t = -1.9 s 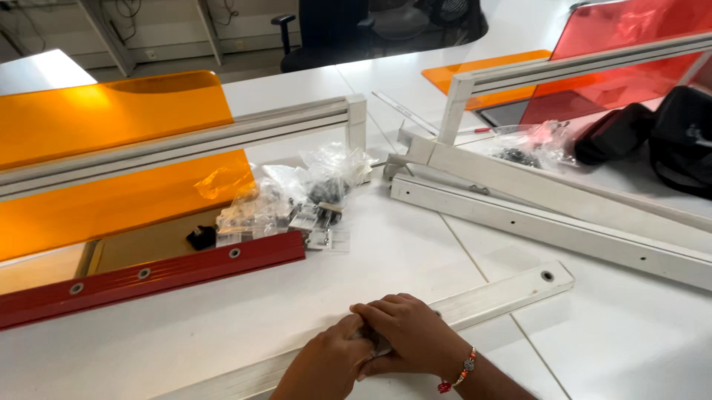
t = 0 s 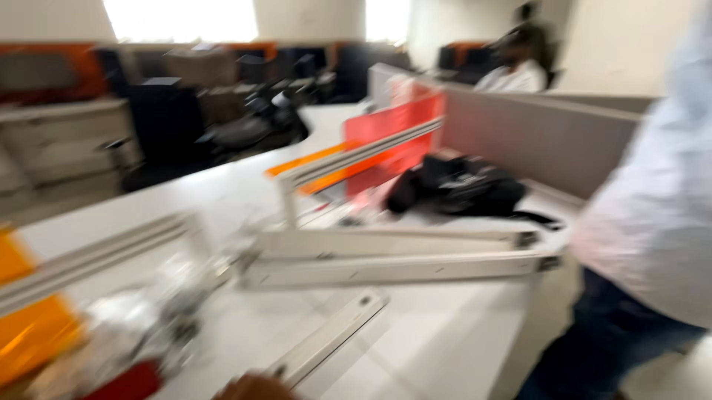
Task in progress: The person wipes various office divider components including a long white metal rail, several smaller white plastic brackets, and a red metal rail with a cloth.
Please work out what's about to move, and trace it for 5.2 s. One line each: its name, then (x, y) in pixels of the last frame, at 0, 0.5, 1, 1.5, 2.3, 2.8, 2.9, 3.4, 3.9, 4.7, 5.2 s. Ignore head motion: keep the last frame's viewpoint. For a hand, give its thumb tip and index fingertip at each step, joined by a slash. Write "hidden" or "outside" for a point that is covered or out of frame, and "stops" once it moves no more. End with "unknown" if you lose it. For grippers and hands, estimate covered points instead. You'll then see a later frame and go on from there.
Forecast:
long white metal rail: (278, 374) outside outside outside outside outside outside outside stops
left hand: (249, 387)/(239, 369) outside outside outside outside outside outside outside outside outside outside

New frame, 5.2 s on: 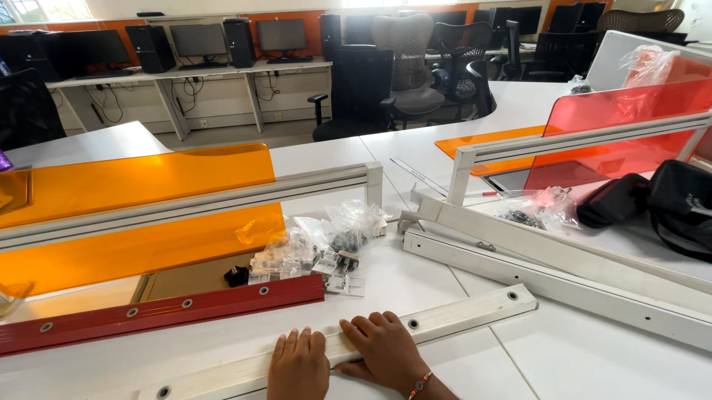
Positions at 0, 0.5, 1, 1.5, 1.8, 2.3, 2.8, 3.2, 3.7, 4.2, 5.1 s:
long white metal rail: (345, 346) (344, 346) (345, 346) (347, 347) (347, 346) (348, 347) (348, 345) (348, 345) (358, 346) (365, 342) (363, 344)
left hand: (320, 353)/(316, 336) (336, 354)/(331, 343) (322, 353)/(316, 344) (347, 366)/(340, 349) (345, 368)/(340, 344) (345, 369)/(339, 343) (345, 368)/(338, 343) (346, 368)/(339, 341) (351, 369)/(343, 343) stops
right hand: (336, 373)/(346, 324) (339, 372)/(347, 325) (338, 373)/(345, 323) (346, 373)/(339, 321) (344, 373)/(335, 326) (346, 370)/(337, 324) (346, 369)/(337, 323) (346, 370)/(337, 324) (351, 370)/(339, 324) (349, 365)/(339, 327) (350, 372)/(341, 331)

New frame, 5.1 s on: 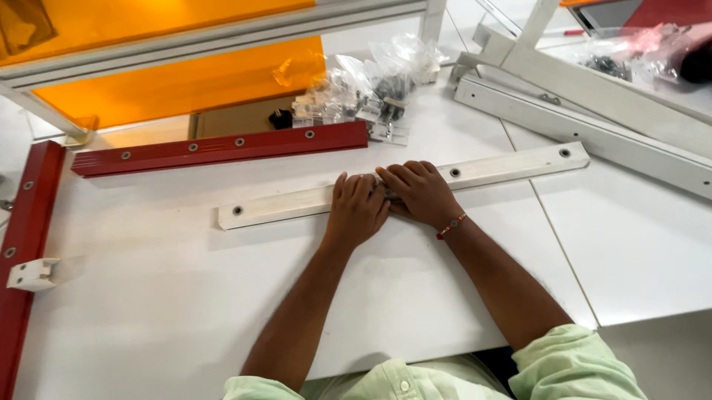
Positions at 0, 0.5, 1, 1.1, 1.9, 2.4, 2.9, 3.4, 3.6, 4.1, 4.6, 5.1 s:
small crumpled wiping cloth: (379, 183) (373, 194) (368, 190) (371, 188) (426, 180) (403, 204) (345, 201) (412, 191) (413, 188) (305, 201) hidden hidden
left hand: (387, 204)/(381, 185) (378, 200)/(372, 182) (366, 203)/(364, 177) (366, 203)/(364, 175) (391, 213)/(385, 185) (401, 210)/(387, 177) (346, 206)/(343, 187) (412, 201)/(402, 176) (413, 198)/(406, 180) (305, 201)/(303, 199) (390, 190)/(382, 191) (370, 198)/(369, 194)
right hand: (386, 209)/(379, 173) (382, 204)/(377, 180) (378, 202)/(377, 194) (378, 204)/(378, 196) (436, 185)/(435, 182) (392, 201)/(390, 193) (415, 180)/(426, 182) (418, 180)/(426, 184) stops

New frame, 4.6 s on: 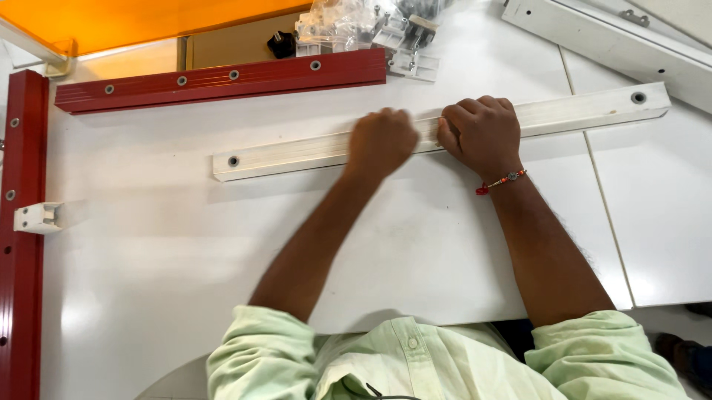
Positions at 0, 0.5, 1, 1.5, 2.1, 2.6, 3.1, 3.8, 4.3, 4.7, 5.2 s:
long white metal rail: (432, 132) (434, 133) (434, 133) (434, 137) (433, 137) (445, 134) (472, 137) (484, 138) (507, 136) (535, 140) (542, 140)
left hand: (409, 127)/(398, 128) (385, 137)/(384, 132) (330, 142)/(330, 125) (402, 137)/(390, 138) (365, 136)/(356, 144) (378, 135)/(368, 138) (368, 135)/(358, 142) (323, 142)/(317, 126) (373, 147)/(342, 119) (440, 159)/(415, 116) (380, 153)/(346, 124)
right hand: (444, 120)/(450, 122) (450, 117)/(452, 121) (418, 133)/(425, 122) (415, 136)/(423, 124) (403, 149)/(429, 127) (416, 162)/(439, 124) (441, 163)/(463, 126) (421, 166)/(435, 128) (445, 164)/(458, 124) (472, 167)/(484, 126) (475, 165)/(485, 125)

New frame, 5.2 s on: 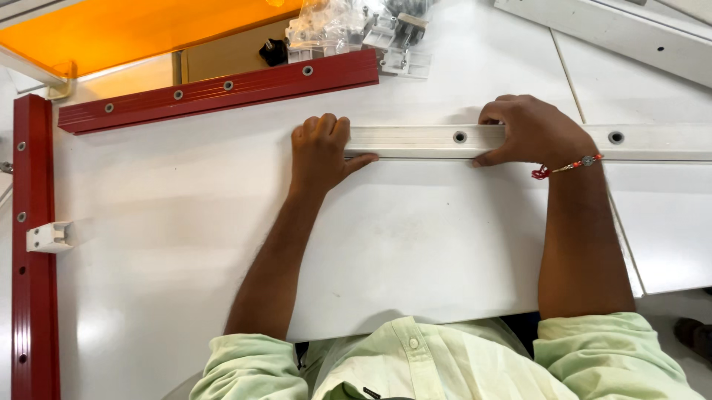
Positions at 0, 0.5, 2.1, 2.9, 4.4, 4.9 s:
long white metal rail: (541, 141) (620, 133) (710, 73) (622, 64) stops
small crumpled wiping cloth: hidden hidden hidden (482, 37) (563, 84) (501, 113)
left hand: (377, 161)/(340, 134) (420, 152)/(386, 121) (535, 37)/(521, 8) (441, 80)/(439, 49) (439, 71)/(452, 66) (444, 79)/(456, 77)
right hand: (474, 169)/(482, 127) (502, 166)/(509, 128) (617, 104)/(652, 70) (503, 50)/(494, 50) (555, 99)/(560, 96) (504, 122)/(500, 119)

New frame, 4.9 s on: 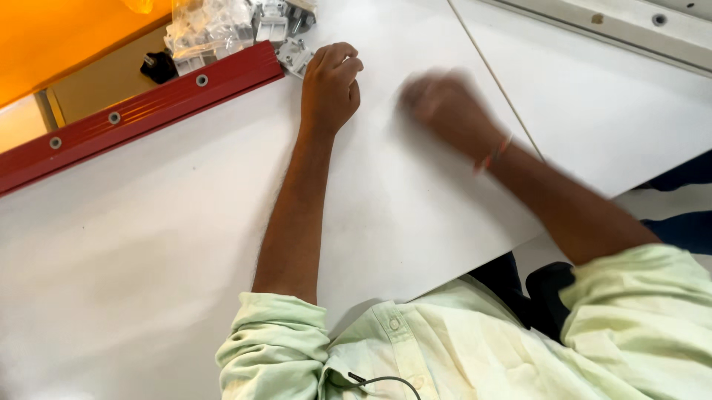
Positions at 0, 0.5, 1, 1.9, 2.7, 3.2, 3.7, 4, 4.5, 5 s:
small crumpled wiping cloth: (412, 94) (606, 103) (423, 94) (365, 103) (301, 273) (362, 65) (350, 109) (387, 66) (370, 36) (309, 123)
white plastic bracket: (295, 57) (295, 57) (295, 57) (295, 57) (295, 57) (295, 57) (294, 79) (298, 86) (251, 151) (212, 152)
left hand: (346, 76)/(356, 71) (348, 74)/(357, 73) (338, 138)/(356, 129) (306, 126)/(316, 109) (287, 113)/(290, 107) (275, 111)/(277, 103) (329, 105)/(303, 71) (311, 101)/(305, 97) (248, 160)/(258, 157) (210, 164)/(213, 159)
right hand: (417, 102)/(413, 100) (600, 115)/(596, 114) (429, 113)/(427, 96) (372, 138)/(364, 120) (324, 285)/(312, 284) (366, 84)/(357, 51) (364, 127)/(351, 123) (382, 93)/(374, 84) (352, 73)/(356, 38) (331, 167)/(310, 131)

